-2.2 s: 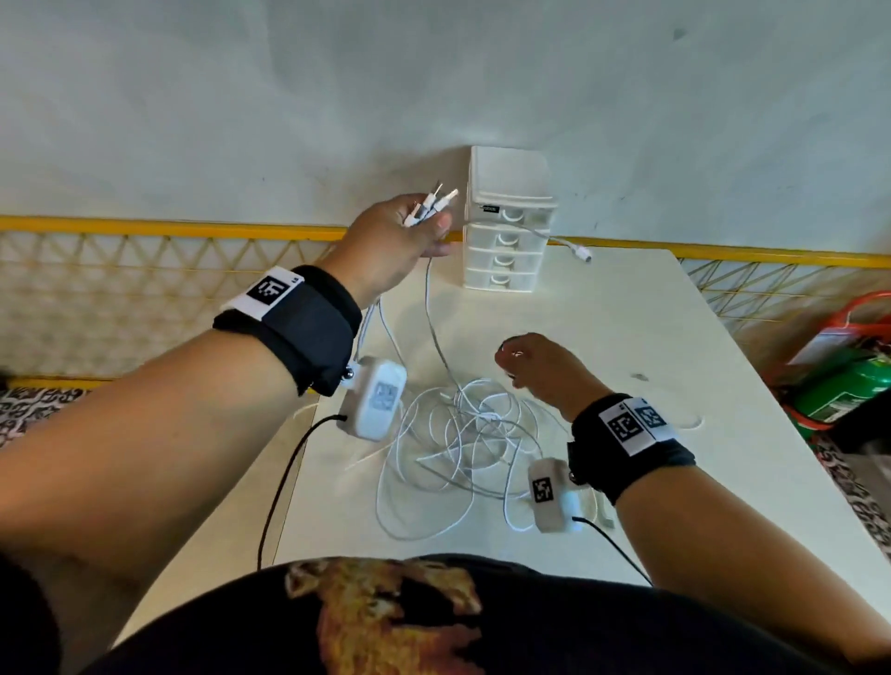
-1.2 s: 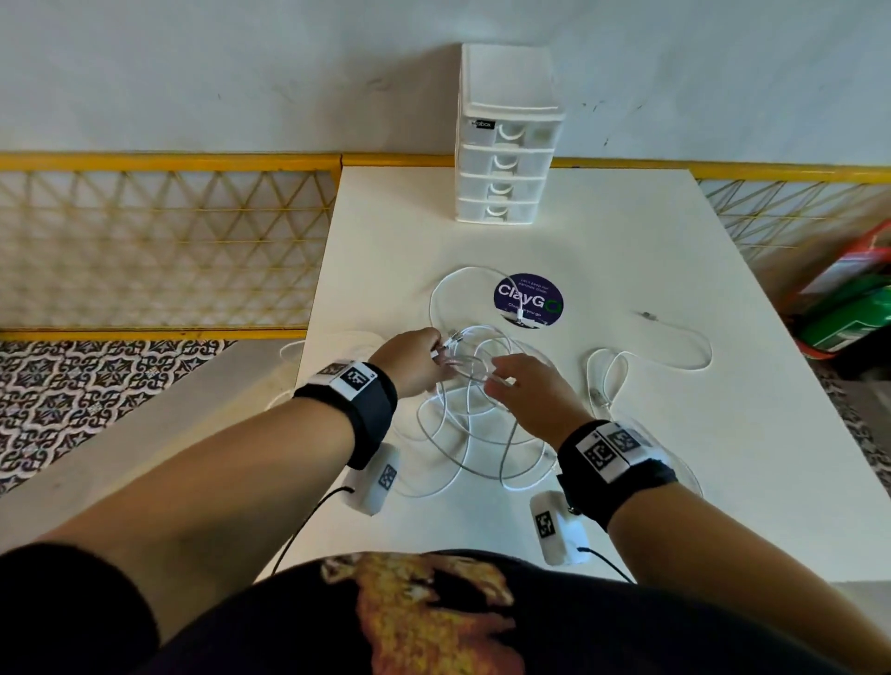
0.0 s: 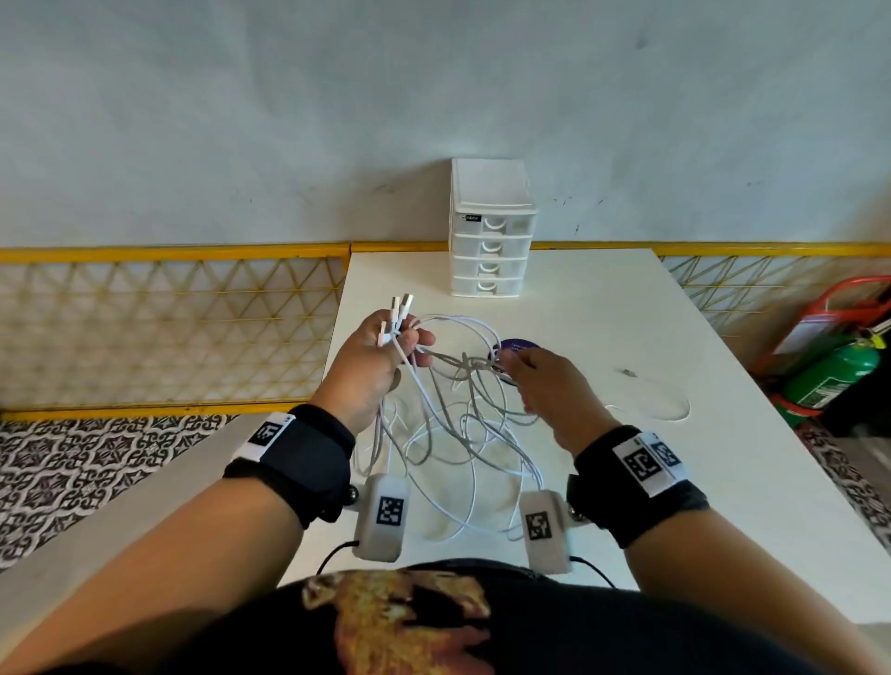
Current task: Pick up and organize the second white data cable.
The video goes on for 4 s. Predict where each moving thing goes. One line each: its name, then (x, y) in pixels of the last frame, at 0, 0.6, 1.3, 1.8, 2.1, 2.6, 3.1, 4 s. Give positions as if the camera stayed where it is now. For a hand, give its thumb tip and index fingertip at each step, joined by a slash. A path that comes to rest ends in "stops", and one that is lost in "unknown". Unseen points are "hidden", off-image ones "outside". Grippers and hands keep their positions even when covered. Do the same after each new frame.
tangled bunch of white data cables: (452, 397) (462, 375) (437, 374) (440, 388) (420, 390) (440, 377) (467, 370) (569, 340)
left hand: (411, 330)/(413, 326) (379, 320)/(386, 319) (358, 307)/(361, 304) (398, 295)/(396, 295) (367, 294)/(368, 295) (398, 289)/(398, 287) (395, 308)/(388, 310) (549, 250)/(544, 253)
right hand: (499, 354)/(512, 387) (714, 229)/(704, 273) (712, 314)/(701, 309) (495, 354)/(511, 295) (565, 299)/(556, 317) (425, 374)/(444, 383) (552, 274)/(538, 295) (575, 273)/(595, 263)

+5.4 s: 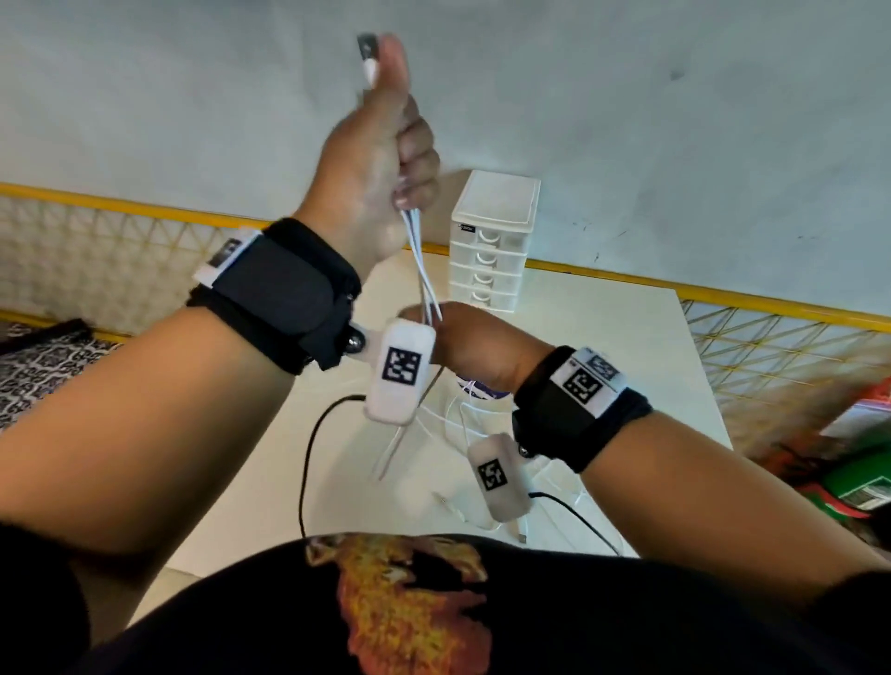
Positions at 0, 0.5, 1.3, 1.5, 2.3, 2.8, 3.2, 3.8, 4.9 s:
tangled bunch of white data cables: (434, 341) (531, 405) (551, 416) (475, 379) (463, 380) (454, 374) (447, 381) (451, 376) (393, 373)
left hand: (386, 51)/(386, 133) (250, 117)/(264, 158) (274, 237)/(263, 257) (385, 266)/(380, 259) (421, 274)/(408, 259) (398, 262)/(388, 278) (422, 290)/(406, 269) (430, 317)/(411, 319) (394, 273)/(389, 278)
right hand: (402, 354)/(390, 345) (544, 360)/(542, 372) (575, 359)/(578, 372) (478, 337)/(492, 351) (491, 334)/(479, 334) (491, 352)/(510, 356) (480, 353)/(494, 353) (525, 309)/(511, 323) (409, 245)/(389, 254)

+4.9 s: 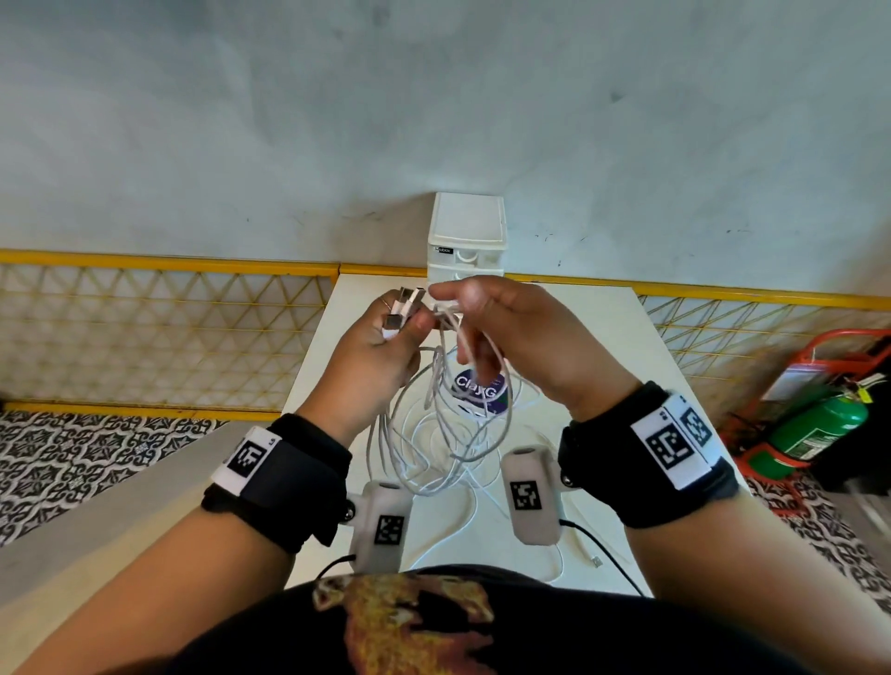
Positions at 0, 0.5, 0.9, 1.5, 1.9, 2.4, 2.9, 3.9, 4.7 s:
tangled bunch of white data cables: (445, 411) (436, 384) (426, 380) (381, 381) (363, 390) (381, 404) (395, 392) (510, 439) (523, 455)
left hand: (424, 309)/(423, 314) (398, 298)/(406, 307) (396, 309)/(398, 301) (340, 293)/(333, 316) (322, 285)/(324, 318) (376, 349)/(362, 325) (383, 328)/(368, 320) (407, 325)/(411, 323) (354, 240)/(353, 263)
right hand: (456, 282)/(430, 293) (485, 291)/(487, 300) (497, 294)/(500, 289) (447, 359)/(453, 346) (378, 369)/(368, 371) (410, 372)/(408, 342) (446, 335)/(455, 317) (695, 401)/(686, 396) (696, 340)/(678, 339)

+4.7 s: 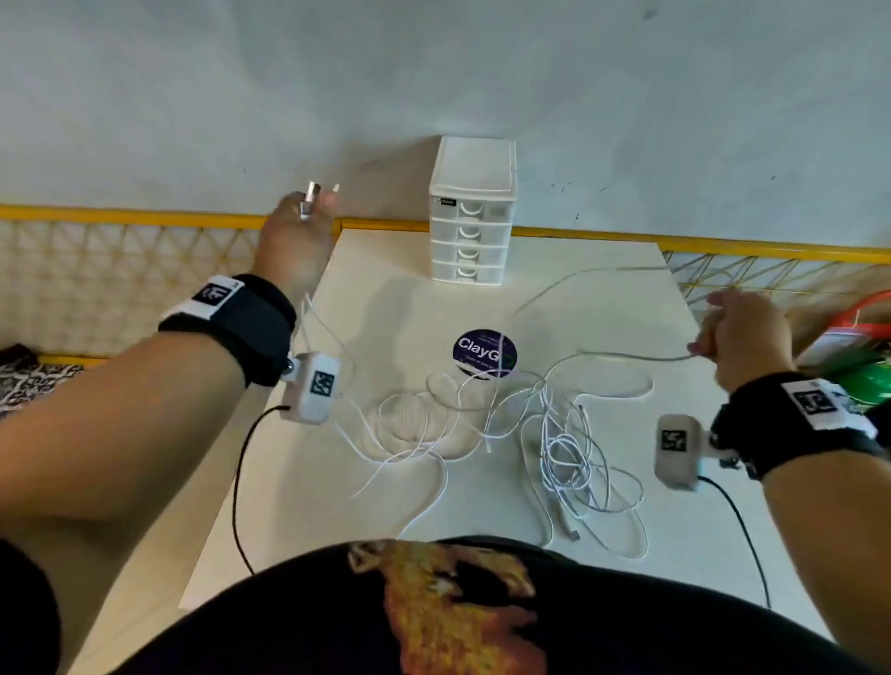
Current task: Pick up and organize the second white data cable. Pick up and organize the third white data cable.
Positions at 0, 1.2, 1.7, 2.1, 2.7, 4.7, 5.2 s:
tangled bunch of white data cables: (515, 425) (541, 413) (562, 387) (572, 361) (558, 320) (474, 313) (477, 145)
left hand: (330, 188)/(331, 215) (490, 408)/(502, 357) (579, 448)/(561, 386) (557, 336)/(559, 354) (545, 262)/(533, 279) (317, 88)/(318, 111) outside
right hand: (719, 303)/(698, 301) (593, 464)/(604, 445) (626, 356)/(623, 362) (735, 281)/(725, 285) (594, 309)/(587, 319) unknown

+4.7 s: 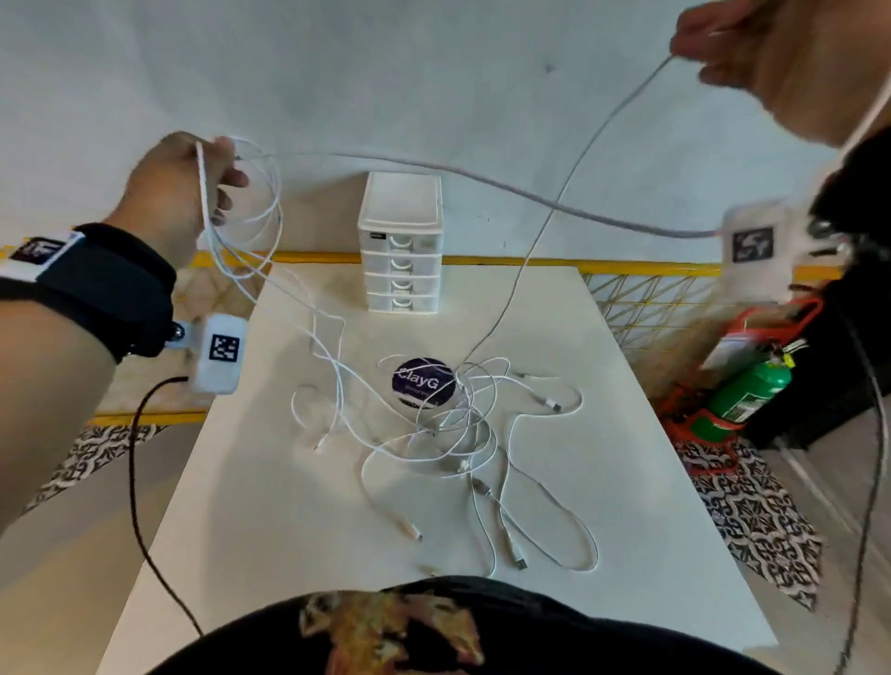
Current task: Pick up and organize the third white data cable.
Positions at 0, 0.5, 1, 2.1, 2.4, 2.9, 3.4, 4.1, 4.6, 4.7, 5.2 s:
tangled bunch of white data cables: (404, 348) (391, 193) (367, 126) (342, 217) (344, 230) (341, 212) (350, 219) (358, 240) (350, 237) (342, 237) (320, 247)
left hand: (229, 138)/(230, 160) outside outside (293, 53)/(280, 121) (248, 19)/(259, 55) outside/(225, 5) (197, 107)/(168, 104) (256, 206)/(278, 227) (277, 206)/(302, 220) (289, 209)/(306, 224) (327, 249)/(339, 250)

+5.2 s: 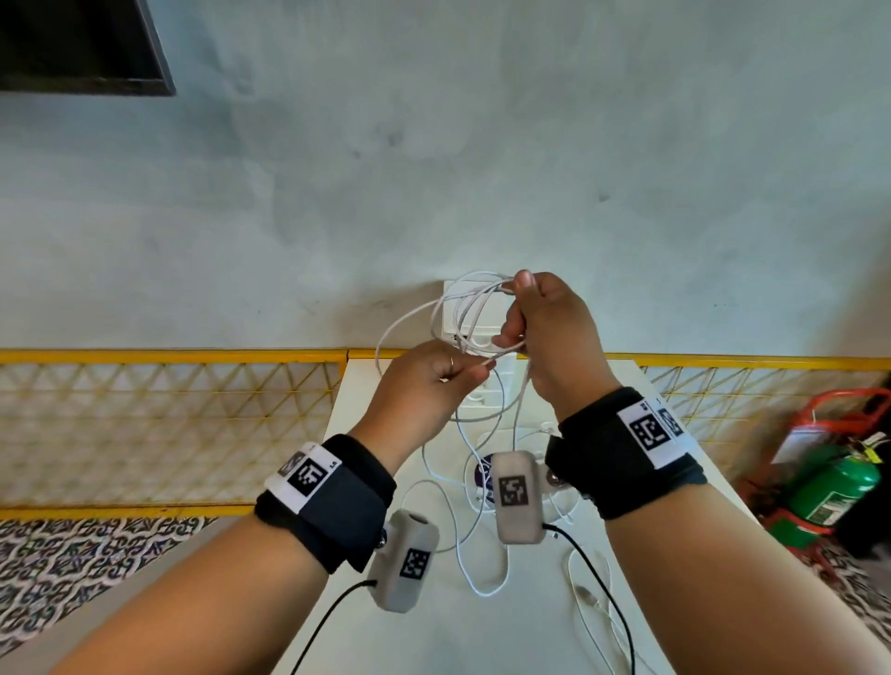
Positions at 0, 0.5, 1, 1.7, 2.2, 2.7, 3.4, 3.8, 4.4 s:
tangled bunch of white data cables: (476, 362) (485, 375) (488, 390) (498, 432) (516, 440) (505, 440) (509, 440) (498, 449) (512, 443)
left hand: (483, 363)/(490, 364) (424, 311)/(425, 333) (433, 337)/(445, 292) (460, 361)/(462, 375) (325, 279)/(335, 291) (474, 359)/(491, 382) (365, 318)/(379, 313) (462, 370)/(472, 409) (383, 420)/(379, 404)
right hand: (526, 271)/(503, 289) (540, 279)/(518, 296) (534, 296)/(514, 315) (515, 343)/(512, 364) (553, 352)/(542, 369) (537, 343)/(527, 362) (526, 351)/(517, 369) (528, 349)/(520, 370) (554, 332)/(535, 354)

